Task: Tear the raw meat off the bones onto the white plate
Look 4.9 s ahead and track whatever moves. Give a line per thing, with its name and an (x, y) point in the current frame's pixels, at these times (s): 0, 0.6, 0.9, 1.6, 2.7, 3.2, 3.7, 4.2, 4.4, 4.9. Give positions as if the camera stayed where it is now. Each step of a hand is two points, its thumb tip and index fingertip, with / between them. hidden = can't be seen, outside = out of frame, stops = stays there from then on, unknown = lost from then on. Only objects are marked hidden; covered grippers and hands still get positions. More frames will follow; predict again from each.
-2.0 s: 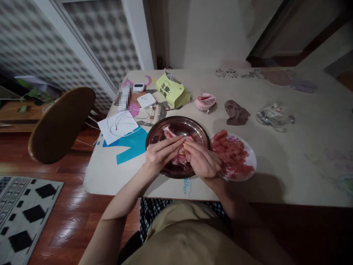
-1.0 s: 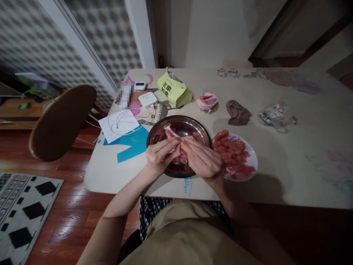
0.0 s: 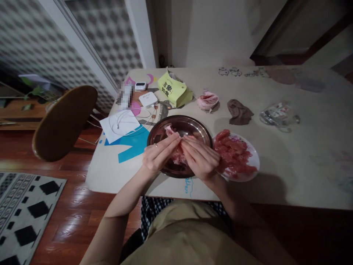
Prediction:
small reddish-pink piece of meat: (180, 144) (178, 143) (178, 145) (186, 143) (182, 145) (184, 144) (183, 145) (185, 148) stops
left hand: (173, 148)/(180, 139) (171, 138)/(174, 133) (168, 135)/(172, 130) (182, 145)/(183, 130) (181, 143)/(184, 140) (185, 146)/(184, 133) (178, 147)/(186, 140) (177, 148)/(187, 143) (177, 149)/(186, 143) (176, 151)/(185, 147)
right hand: (185, 147)/(178, 141) (186, 152)/(180, 146) (185, 157)/(179, 150) (189, 147)/(187, 140) (193, 146)/(183, 142) (192, 144)/(186, 140) (185, 149)/(178, 146) (189, 148)/(184, 148) (189, 146)/(185, 146) (193, 145)/(187, 146)

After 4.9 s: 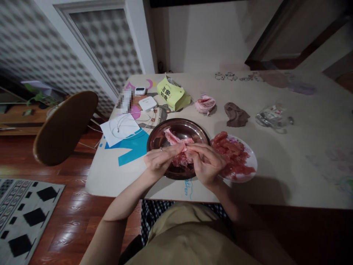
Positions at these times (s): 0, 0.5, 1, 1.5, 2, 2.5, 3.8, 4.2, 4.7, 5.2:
left hand: (175, 152)/(184, 148) (176, 152)/(182, 144) (172, 162)/(182, 156) (172, 162)/(181, 155) (173, 165)/(183, 157) (174, 163)/(181, 156) (176, 159)/(186, 151) (175, 155)/(184, 145) (180, 155)/(190, 144) (179, 153)/(190, 145)
right hand: (191, 147)/(185, 148) (186, 152)/(179, 153) (187, 160)/(181, 158) (186, 157)/(182, 152) (189, 161)/(186, 153) (186, 157)/(181, 149) (186, 165)/(184, 158) (187, 157)/(184, 150) (193, 156)/(186, 148) (194, 154)/(188, 146)

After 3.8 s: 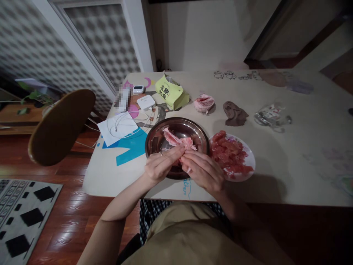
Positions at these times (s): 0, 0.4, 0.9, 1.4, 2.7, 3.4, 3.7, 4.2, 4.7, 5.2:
small reddish-pink piece of meat: (181, 158) (182, 152) (186, 150) (186, 150) (183, 149) (180, 148) (179, 148) (177, 148) (179, 149) (182, 147)
left hand: (174, 159)/(184, 151) (174, 155)/(182, 144) (179, 154)/(188, 144) (177, 152)/(188, 145) (181, 151)/(188, 142) (179, 149)/(183, 140) (178, 150)/(175, 132) (179, 152)/(178, 134) (180, 151)/(186, 136) (186, 156)/(187, 134)
right hand: (184, 165)/(182, 157) (185, 156)/(182, 149) (192, 155)/(184, 147) (192, 153)/(186, 146) (188, 153)/(182, 149) (187, 154)/(179, 148) (178, 154)/(181, 144) (185, 149)/(181, 148) (187, 147)/(185, 148) (191, 145)/(188, 145)

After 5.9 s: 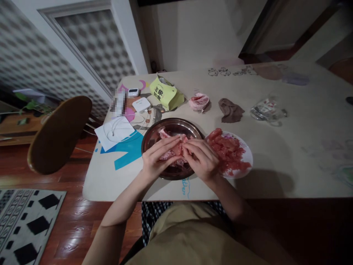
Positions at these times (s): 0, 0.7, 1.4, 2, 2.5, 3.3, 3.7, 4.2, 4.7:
left hand: (182, 158)/(181, 141) (181, 164)/(182, 153) (182, 163)/(179, 145) (181, 158)/(176, 141) (177, 158)/(171, 135) (178, 156)/(179, 143) (172, 148)/(176, 141) (176, 156)/(180, 145) (177, 158)/(179, 150)
right hand: (186, 147)/(180, 145) (187, 163)/(183, 158) (184, 159)/(181, 159) (184, 158)/(180, 157) (185, 151)/(178, 144) (185, 151)/(180, 145) (184, 150)/(179, 144) (182, 153)/(179, 149) (180, 157)/(177, 153)

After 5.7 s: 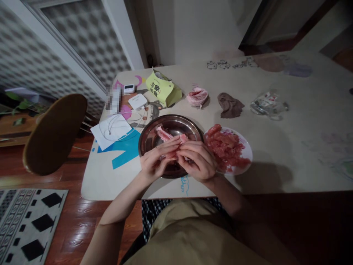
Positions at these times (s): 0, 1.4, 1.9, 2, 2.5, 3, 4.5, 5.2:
left hand: (173, 158)/(178, 147) (171, 161)/(174, 157) (171, 159)/(174, 151) (171, 159)/(174, 149) (172, 159)/(178, 149) (170, 160)/(176, 153) (169, 155)/(170, 142) (172, 158)/(175, 145)

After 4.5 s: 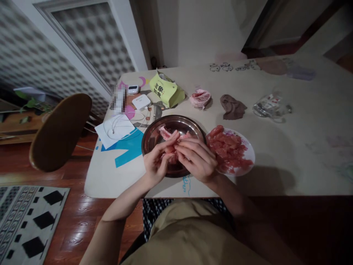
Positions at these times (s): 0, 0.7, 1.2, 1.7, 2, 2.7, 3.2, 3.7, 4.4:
small reddish-pink piece of meat: (172, 150) (174, 153) (175, 156) (174, 156) (175, 154) (173, 147) (176, 149) (174, 149) (162, 137)
left hand: (172, 154)/(174, 141) (175, 157)/(179, 144) (176, 161)/(178, 148) (178, 159)/(178, 148) (178, 157)/(178, 146) (176, 150)/(175, 142) (176, 153)/(179, 144) (176, 151)/(176, 144) (168, 136)/(166, 133)
right hand: (178, 152)/(173, 147) (177, 156)/(174, 153) (177, 162)/(175, 155) (180, 161)/(178, 153) (181, 160)/(178, 152) (181, 146)/(177, 143) (181, 149)/(177, 144) (185, 146)/(181, 139) (184, 142)/(180, 143)

